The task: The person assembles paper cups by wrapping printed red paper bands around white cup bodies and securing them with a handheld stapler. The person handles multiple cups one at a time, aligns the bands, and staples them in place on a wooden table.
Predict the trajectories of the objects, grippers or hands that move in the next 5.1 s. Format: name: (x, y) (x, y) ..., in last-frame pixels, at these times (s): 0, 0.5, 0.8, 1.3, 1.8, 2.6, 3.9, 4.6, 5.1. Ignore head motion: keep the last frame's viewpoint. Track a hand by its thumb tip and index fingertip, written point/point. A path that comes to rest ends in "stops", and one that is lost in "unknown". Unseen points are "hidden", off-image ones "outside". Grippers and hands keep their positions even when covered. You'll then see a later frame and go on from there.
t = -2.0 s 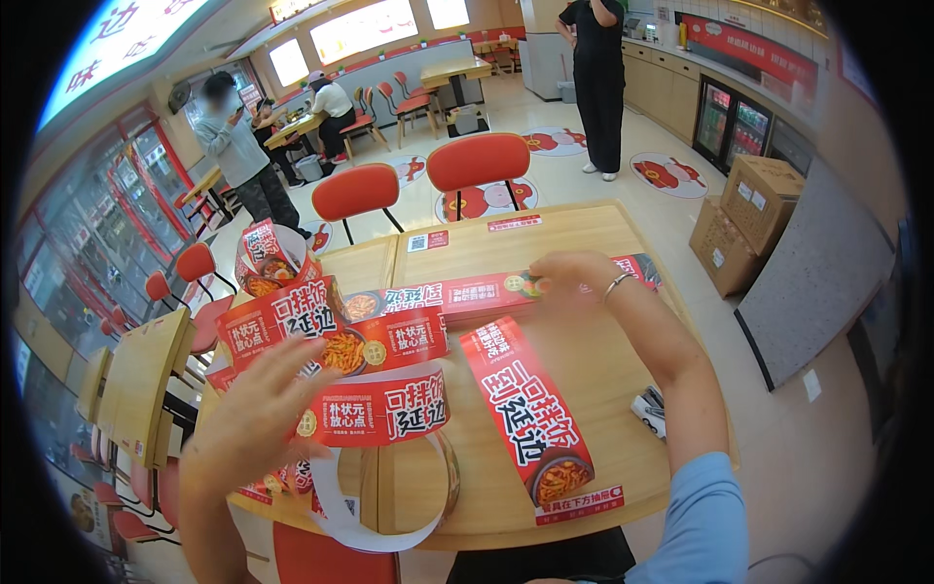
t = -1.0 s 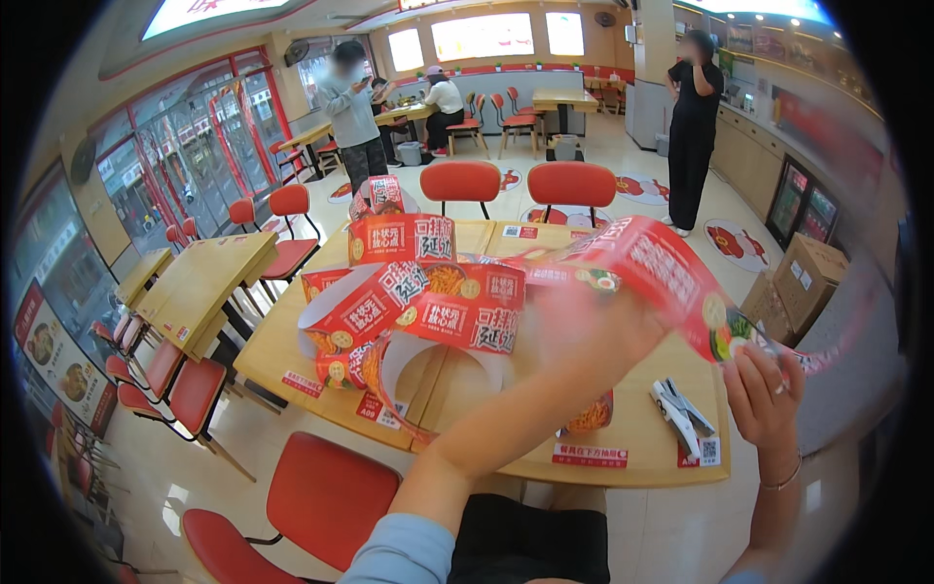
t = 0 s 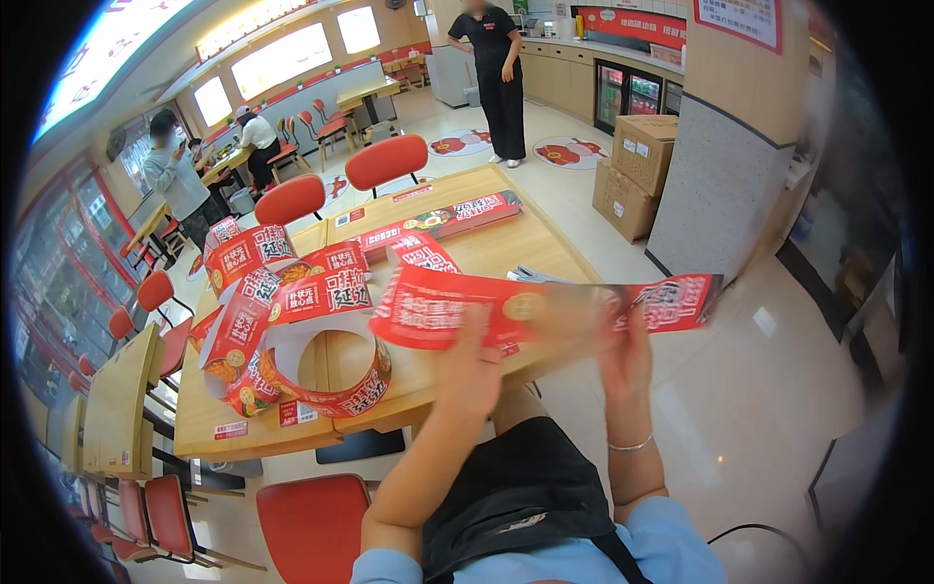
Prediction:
red printed paper band: (540, 308) (490, 468) (485, 424) (501, 429) (473, 387) (460, 380) (467, 379) (470, 381) (473, 388)
left hand: (465, 307)/(461, 291) (354, 370)/(370, 359) (442, 431)/(438, 424) (475, 437)/(470, 383) (483, 402)/(481, 383) (432, 364)/(454, 353) (470, 374)/(469, 355) stops
right hand: (639, 306)/(626, 288) (590, 327)/(582, 311) (522, 390)/(513, 376) (503, 410)/(494, 402) (498, 387)/(503, 361) (487, 372)/(493, 368) (491, 375)/(498, 371) (491, 375)/(497, 368) (489, 371)/(498, 347)

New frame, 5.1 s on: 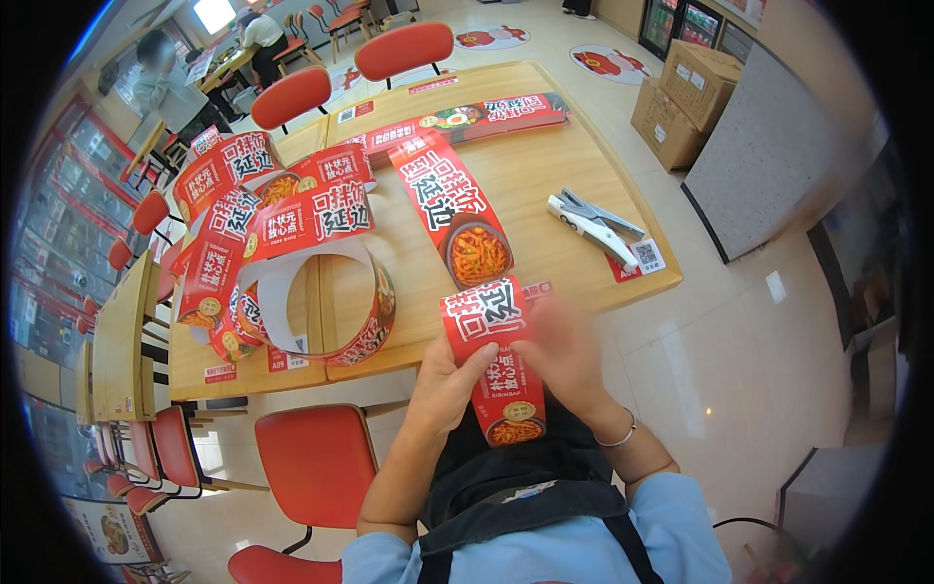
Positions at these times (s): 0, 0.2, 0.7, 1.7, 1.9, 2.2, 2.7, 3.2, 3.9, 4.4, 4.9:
red printed paper band: (495, 361) (494, 358) (495, 356) (503, 357) (504, 359) (480, 364) (476, 367) stops
white handheld stapler: (595, 225) (595, 225) (595, 225) (595, 225) (595, 225) (585, 209) (571, 364) (555, 365) (555, 358) (559, 359) (550, 367)
left hand: (493, 344)/(492, 319) (494, 348)/(495, 319) (498, 349)/(499, 325) (498, 354)/(499, 338) (490, 347)/(490, 334) (471, 339)/(473, 325) (471, 339)/(476, 323) (470, 344)/(473, 326) (465, 346)/(468, 328) stops
right hand: (518, 340)/(533, 311) (520, 341)/(530, 319) (524, 332)/(532, 331) (516, 351)/(520, 340) (569, 272)/(595, 238) (586, 235)/(603, 203) (583, 385)/(575, 345) (572, 382)/(561, 339) (574, 375)/(563, 331) (576, 380)/(563, 336) (575, 378)/(557, 339)

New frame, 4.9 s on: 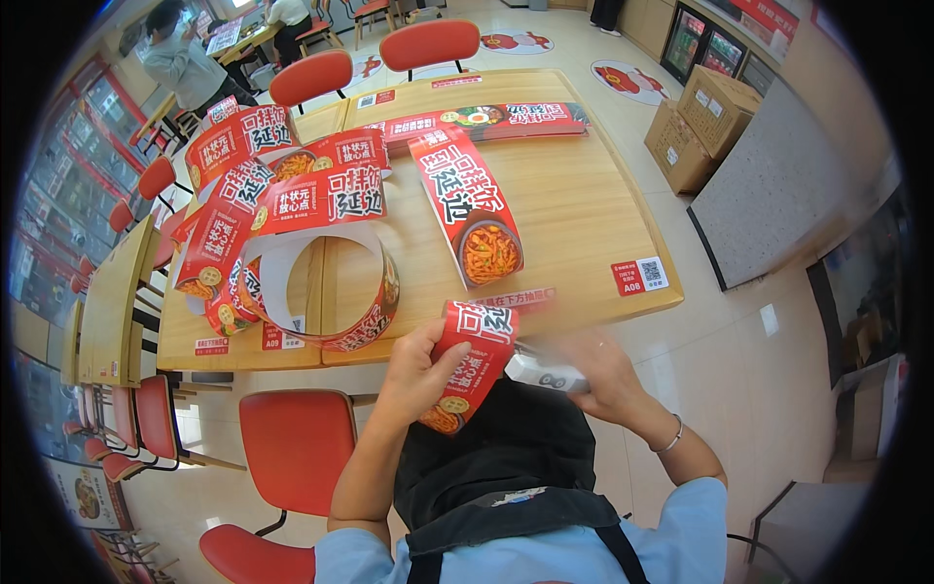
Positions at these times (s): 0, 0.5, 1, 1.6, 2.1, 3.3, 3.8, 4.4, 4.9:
red printed paper band: (470, 365) (477, 367) (479, 366) (477, 365) (473, 366) (458, 373) (463, 384) (384, 295) (154, 87)
white handheld stapler: (547, 372) (536, 376) (534, 377) (529, 379) (529, 383) (540, 368) (539, 353) (606, 222) (594, 222)
left hand: (468, 345)/(470, 327) (482, 356)/(483, 340) (481, 356)/(483, 342) (478, 356)/(478, 339) (479, 366)/(481, 346) (485, 356)/(483, 342) (483, 349)/(481, 329) (449, 223)/(449, 184) (152, 90)/(155, 76)
right hand: (570, 386)/(557, 345) (558, 388)/(545, 344) (552, 389)/(553, 352) (544, 390)/(548, 353) (542, 392)/(546, 362) (545, 380)/(553, 351) (542, 365)/(552, 339) (609, 249)/(626, 223) (567, 149)/(576, 125)

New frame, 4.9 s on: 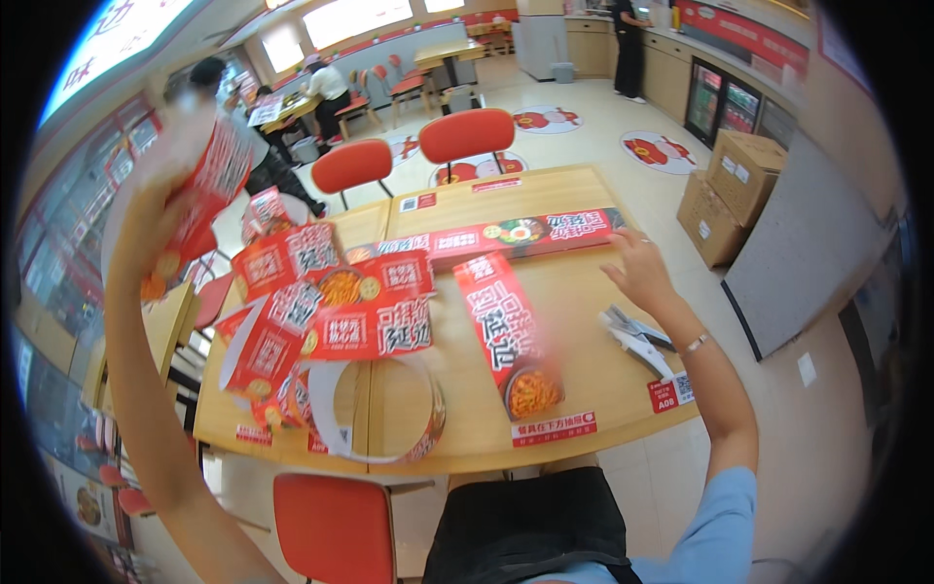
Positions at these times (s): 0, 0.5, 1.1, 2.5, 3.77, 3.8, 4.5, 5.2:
red printed paper band: (187, 201) (244, 276) (294, 247) (342, 269) stops
red printed paper band: (496, 235) (483, 235) (488, 237) (522, 226) (571, 521) (571, 520) (555, 529) (557, 511)
left hand: (186, 200)/(187, 183) (213, 308)/(219, 288) (265, 297)/(262, 241) (454, 220)/(473, 216) (508, 500)/(509, 486) (515, 507)/(513, 491) (553, 503)/(546, 496) (557, 500)/(546, 497)
right hand: (605, 267)/(613, 242) (524, 252)/(520, 230) (526, 246)/(521, 232) (596, 254)/(590, 246) (619, 463)/(621, 451) (607, 470)/(610, 456) (597, 519)/(626, 460) (583, 488)/(579, 474)

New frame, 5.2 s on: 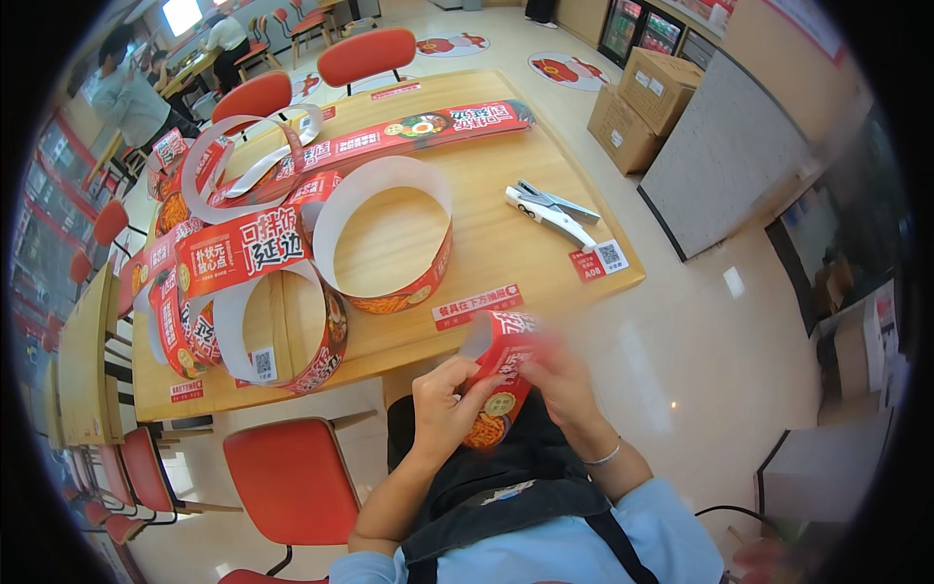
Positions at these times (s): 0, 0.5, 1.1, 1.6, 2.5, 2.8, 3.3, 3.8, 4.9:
red printed paper band: (499, 380) (502, 381) (494, 358) (493, 360) (497, 362) (498, 357) (489, 354) (461, 366) (455, 368)
white handheld stapler: (553, 212) (553, 212) (553, 212) (553, 212) (553, 212) (553, 212) (553, 212) (573, 202) (533, 368)
left hand: (498, 377)/(486, 376) (452, 352)/(482, 345) (442, 337)/(478, 319) (494, 367)/(487, 329) (495, 350)/(484, 309) (489, 342)/(490, 323) (485, 343)/(483, 328) (453, 340)/(451, 328) (454, 358)/(450, 344)
right hand: (523, 360)/(516, 345) (508, 388)/(511, 375) (513, 374)/(516, 361) (515, 369)/(516, 357) (511, 347)/(509, 332) (512, 338)/(513, 326) (508, 323)/(514, 299) (564, 244)/(571, 219) (555, 377)/(538, 335)

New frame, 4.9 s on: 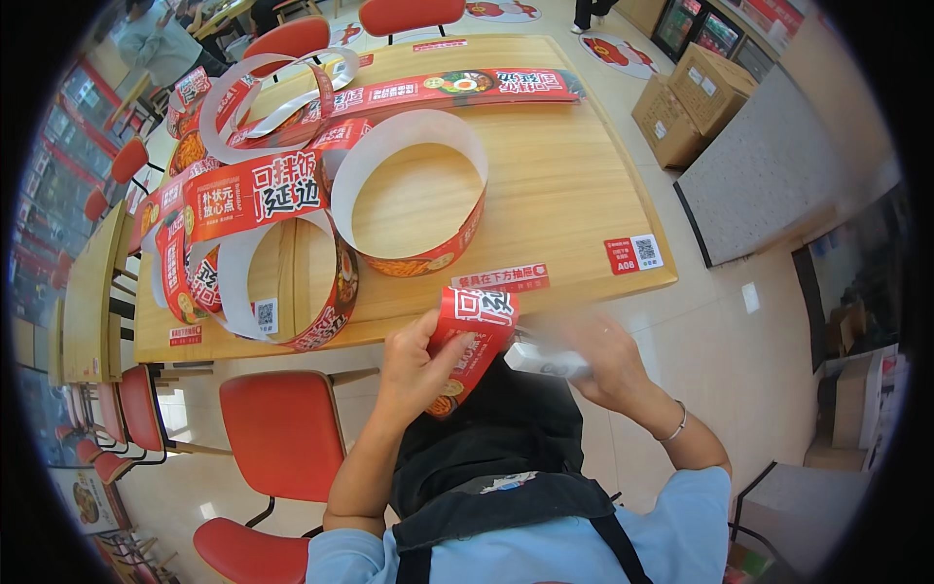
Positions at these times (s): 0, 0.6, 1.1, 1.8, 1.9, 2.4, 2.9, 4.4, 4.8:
red printed paper band: (467, 347) (476, 351) (479, 350) (475, 344) (477, 345) (477, 345) (445, 341) (200, 147) (219, 122)
white handheld stapler: (549, 358) (531, 358) (532, 359) (523, 333) (527, 332) (532, 313) (580, 287) (568, 179) (568, 179)
left hand: (468, 337)/(465, 321) (484, 344)/(478, 323) (483, 347)/(474, 322) (478, 327)/(473, 309) (484, 330)/(479, 307) (481, 327)/(475, 313) (454, 301)/(455, 281) (170, 216)/(172, 153) (217, 262)/(225, 183)
right hand: (569, 370)/(560, 324) (556, 368)/(542, 322) (547, 364)/(547, 328) (532, 344)/(546, 317) (533, 345)/(547, 318) (536, 329)/(546, 300) (586, 311)/(598, 270) (464, 102)/(460, 89) (470, 110)/(472, 100)

